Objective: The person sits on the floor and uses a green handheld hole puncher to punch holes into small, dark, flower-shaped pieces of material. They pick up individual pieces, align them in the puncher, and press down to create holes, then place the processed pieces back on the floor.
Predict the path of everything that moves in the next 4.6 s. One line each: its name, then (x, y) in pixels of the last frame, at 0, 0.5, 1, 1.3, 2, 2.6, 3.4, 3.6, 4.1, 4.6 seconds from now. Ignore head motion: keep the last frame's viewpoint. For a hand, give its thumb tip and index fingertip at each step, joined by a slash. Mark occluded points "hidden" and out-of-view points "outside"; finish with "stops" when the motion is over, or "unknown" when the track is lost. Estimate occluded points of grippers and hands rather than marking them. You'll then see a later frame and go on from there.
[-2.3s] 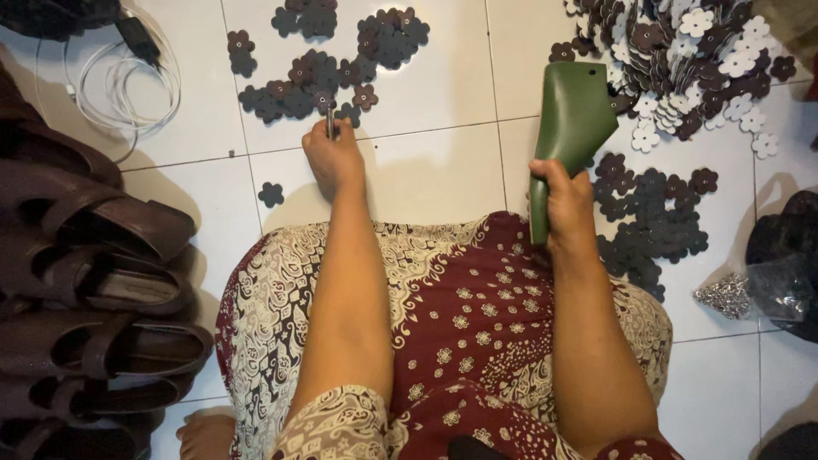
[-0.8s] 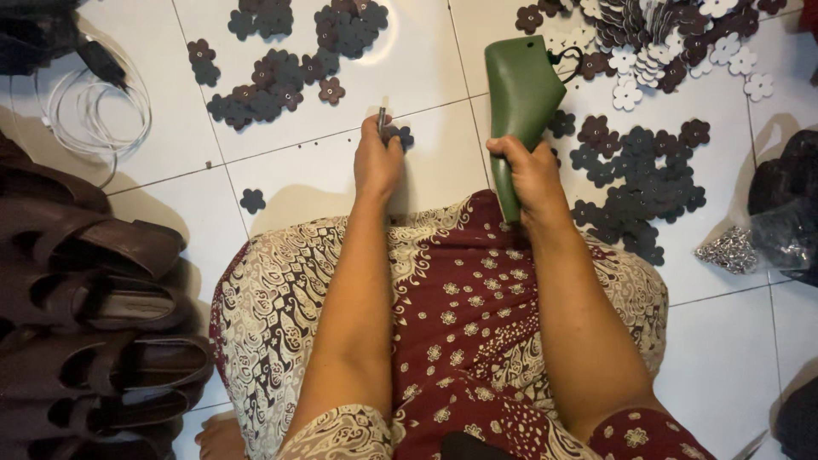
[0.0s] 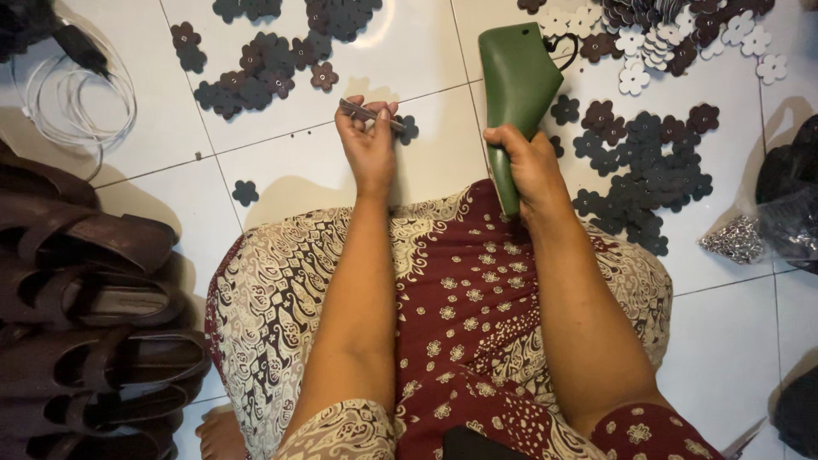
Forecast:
green plastic shoe last: (516, 95) (514, 96) (511, 95) (509, 96) (504, 98) (504, 85) (434, 113) (481, 83) (496, 82) (493, 84)
thin metal punch rod: (372, 115) (374, 116) (373, 115) (374, 115) (389, 113) (410, 116) (399, 110) (396, 109) (384, 108) (403, 111)
left hand: (383, 114)/(359, 97) (387, 113)/(363, 98) (386, 113)/(362, 100) (387, 113)/(363, 101) (406, 113)/(393, 99) (416, 118)/(411, 105) (413, 120)/(408, 101) (408, 115)/(404, 102) (405, 119)/(389, 111) (413, 125)/(401, 119)
right hand: (493, 131)/(497, 132) (490, 133)/(496, 133) (488, 135)/(496, 135) (486, 136)/(495, 136) (481, 140)/(494, 131) (460, 173)/(508, 110) (440, 181)/(482, 106) (458, 161)/(507, 104) (473, 143)/(508, 113) (470, 143)/(507, 110)

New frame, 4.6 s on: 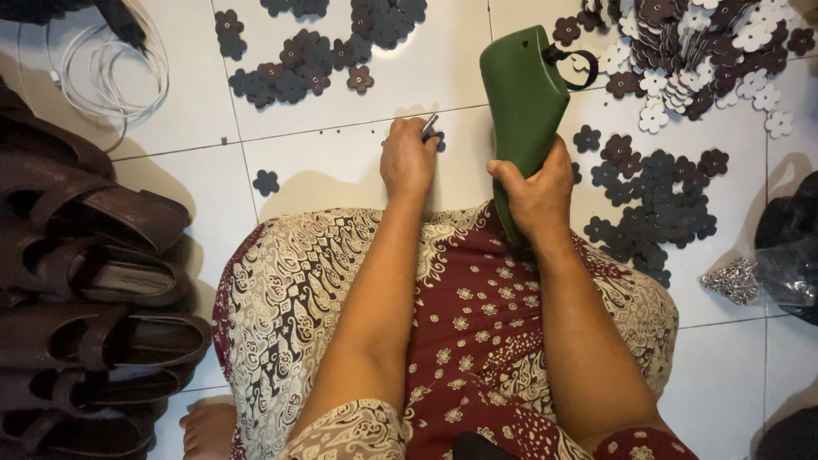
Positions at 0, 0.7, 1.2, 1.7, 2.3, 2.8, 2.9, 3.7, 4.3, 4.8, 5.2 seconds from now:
green plastic shoe last: (523, 110) (517, 112) (513, 115) (511, 116) (508, 117) (504, 110) (505, 115) (502, 111) (525, 101) (561, 90) (504, 108)
thin metal punch rod: (428, 125) (400, 105) (413, 122) (414, 122) (418, 121) (434, 133) (436, 133) (419, 123) (427, 134) (498, 147) (323, 86)
dark flower-shaped piece: (436, 141) (439, 142) (439, 142) (439, 142) (439, 142) (439, 142) (439, 142) (439, 142) (439, 145) (509, 163) (572, 180)
left hand: (436, 140)/(425, 132) (415, 119)/(403, 101) (423, 122)/(404, 108) (424, 123)/(406, 108) (429, 123)/(414, 106) (444, 138)/(441, 122) (444, 139)/(442, 121) (432, 127)/(427, 112) (441, 144)/(423, 136) (504, 145)/(495, 140) (353, 85)/(330, 81)
right hand: (495, 163)/(533, 137) (491, 166)/(529, 137) (489, 168)/(524, 142) (488, 169)/(525, 141) (486, 171)/(526, 138) (480, 185)/(542, 122) (477, 192)/(538, 124) (487, 179)/(534, 127) (498, 162)/(536, 125) (518, 152)/(557, 126) (483, 170)/(536, 126)

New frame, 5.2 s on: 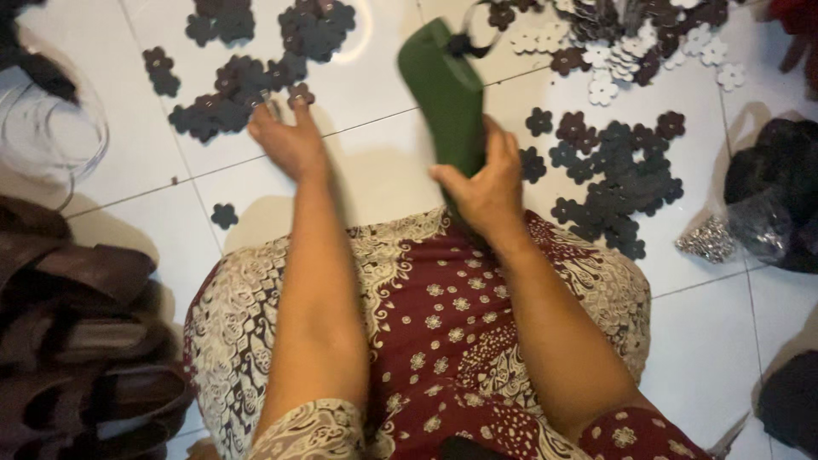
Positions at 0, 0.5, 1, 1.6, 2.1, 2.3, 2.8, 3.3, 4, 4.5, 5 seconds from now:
green plastic shoe last: (449, 102) (440, 108) (444, 116) (439, 137) (438, 135) (437, 135) (436, 134) (435, 134) (434, 136) (415, 126) (417, 121)
thin metal punch rod: (271, 106) (327, 116) (328, 126) (349, 120) (350, 123) (354, 122) (352, 123) (353, 124) (376, 124) (381, 124) (387, 123)
dark brown flower-shaped piece: (300, 96) (340, 116) (378, 135) stops
left hand: (301, 100)/(277, 100) (341, 119)/(328, 119) (353, 131)/(337, 113) (359, 124)/(334, 109) (360, 126)/(335, 110) (365, 125)/(342, 108) (361, 127)/(337, 110) (364, 127)/(340, 110) (385, 131)/(376, 113) (388, 132)/(380, 115) (393, 130)/(386, 113)
right hand: (438, 168)/(485, 115) (431, 172)/(475, 119) (435, 170)/(471, 128) (433, 188)/(472, 134) (435, 188)/(473, 134) (434, 187)/(473, 134) (434, 187)/(473, 133) (433, 188)/(473, 134) (433, 188)/(471, 134) (422, 201)/(459, 122) (426, 195)/(460, 120)

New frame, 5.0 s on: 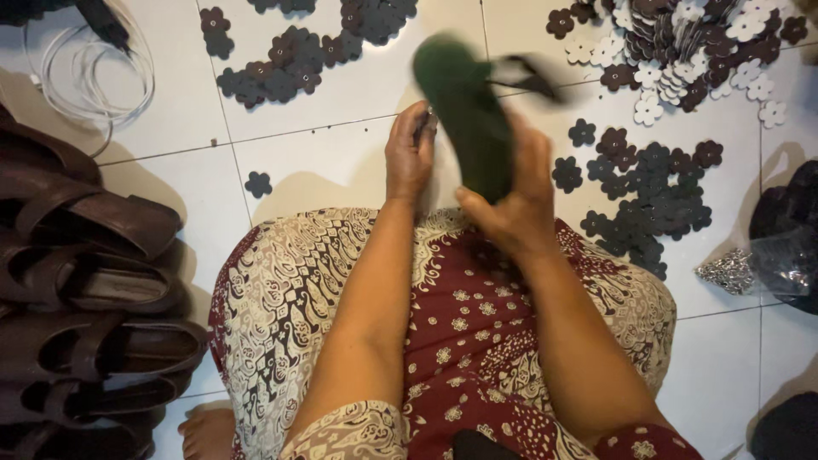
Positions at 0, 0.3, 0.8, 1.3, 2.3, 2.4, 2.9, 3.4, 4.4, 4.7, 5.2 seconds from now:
green plastic shoe last: (468, 118) (501, 106) (513, 110) (536, 99) (525, 106) (519, 110) (506, 124) (503, 126) (502, 126) (496, 96) (491, 113)
thin metal punch rod: (428, 118) (408, 114) (416, 117) (458, 126) (299, 86) (318, 86) (403, 117) (394, 104) (416, 107) (425, 107) (434, 112)
dark brown flower-shaped piece: (426, 126) (426, 126) (427, 123) (465, 140) hidden hidden hidden hidden hidden hidden hidden
dark flower-shaped piece: (308, 80) (308, 80) (308, 80) (308, 80) (309, 84) (327, 85) (431, 119) stops
left hand: (432, 125)/(429, 107) (421, 115)/(415, 100) (436, 132)/(414, 113) (474, 146)/(461, 133) (321, 84)/(304, 84) (340, 85)/(327, 85) (411, 127)/(407, 115) (405, 101)/(387, 87) (431, 109)/(425, 95) (436, 110)/(431, 96) (441, 112)/(437, 97)
right hand: (464, 192)/(511, 122) (482, 173)/(518, 127) (496, 154)/(521, 126) (513, 147)/(535, 127) (504, 155)/(533, 125) (500, 157)/(531, 127) (489, 167)/(537, 128) (487, 171)/(536, 129) (484, 174)/(534, 129) (479, 174)/(534, 118) (476, 182)/(529, 120)

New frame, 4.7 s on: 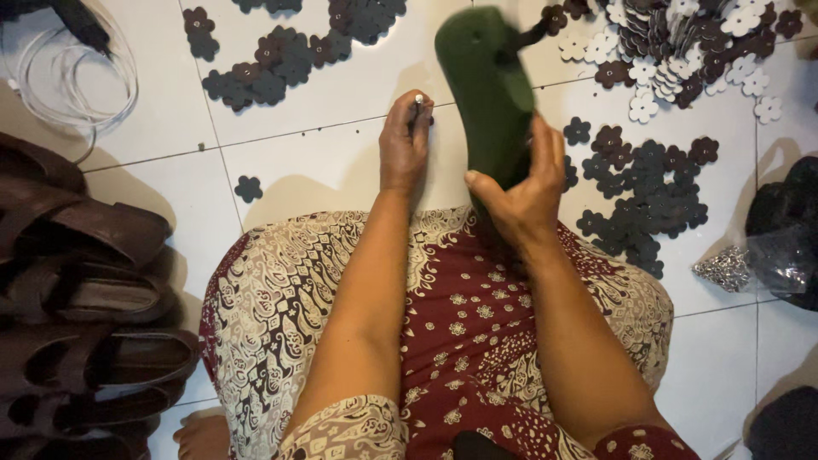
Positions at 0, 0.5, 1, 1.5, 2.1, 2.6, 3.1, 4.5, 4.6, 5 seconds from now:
green plastic shoe last: (488, 96) (483, 114) (509, 104) (535, 99) (560, 80) (543, 90) (521, 99) (506, 113) stops
thin metal punch rod: (417, 107) (427, 112) (411, 103) (417, 109) (338, 73) (270, 42) (244, 54) (411, 119) stops
dark flower-shaped piece: hidden hidden hidden hidden hidden hidden (248, 66) (438, 139) stops
left hand: (428, 110)/(423, 96) (434, 111)/(429, 97) (420, 105)/(419, 94) (430, 118)/(413, 104) (506, 159)/(502, 149) (297, 51)/(276, 41) (268, 53)/(255, 48) (423, 122)/(406, 102) stops
right hand: (473, 175)/(527, 118) (470, 184)/(522, 120) (493, 157)/(517, 126) (519, 135)/(527, 122) (535, 130)/(549, 113) (520, 135)/(536, 120) (504, 139)/(517, 122) (493, 148)/(506, 134) stops

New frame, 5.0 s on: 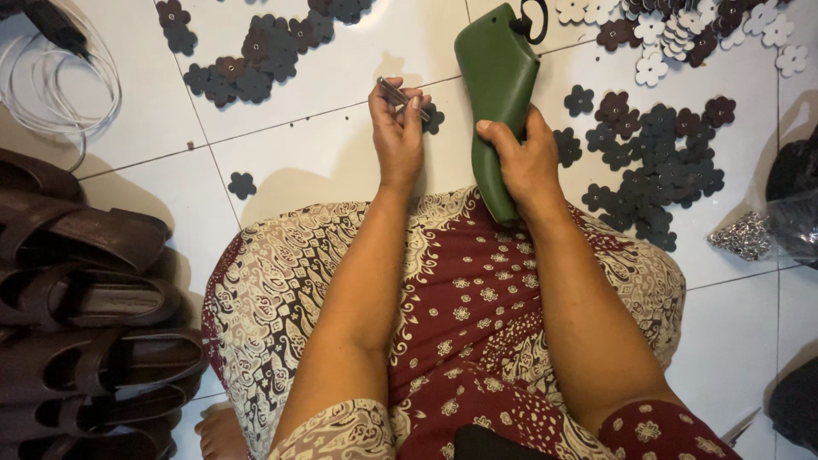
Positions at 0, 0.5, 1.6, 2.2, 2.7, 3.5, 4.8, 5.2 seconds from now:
green plastic shoe last: (497, 87) (486, 89) (460, 115) (534, 73) (499, 81) (534, 63) (540, 74) (534, 76)
thin metal punch rod: (403, 98) (428, 104) hidden (414, 100) (423, 112) hidden (408, 76) (407, 82)
dark flower-shaped piece: (432, 118) hidden hidden (431, 116) (432, 121) hidden (499, 169) (499, 169)
left hand: (415, 101)/(398, 81) (436, 113)/(432, 95) (442, 119)/(438, 99) (433, 118)/(412, 97) (432, 125)/(421, 110) (505, 144)/(499, 135) (447, 81)/(428, 62) (445, 87)/(426, 69)
right hand: (486, 124)/(501, 108) (475, 135)/(507, 95) (473, 180)/(515, 105) (527, 115)/(528, 111) (495, 118)/(497, 112) (539, 102)/(524, 106) (541, 101)/(520, 114) (537, 103)/(519, 112)

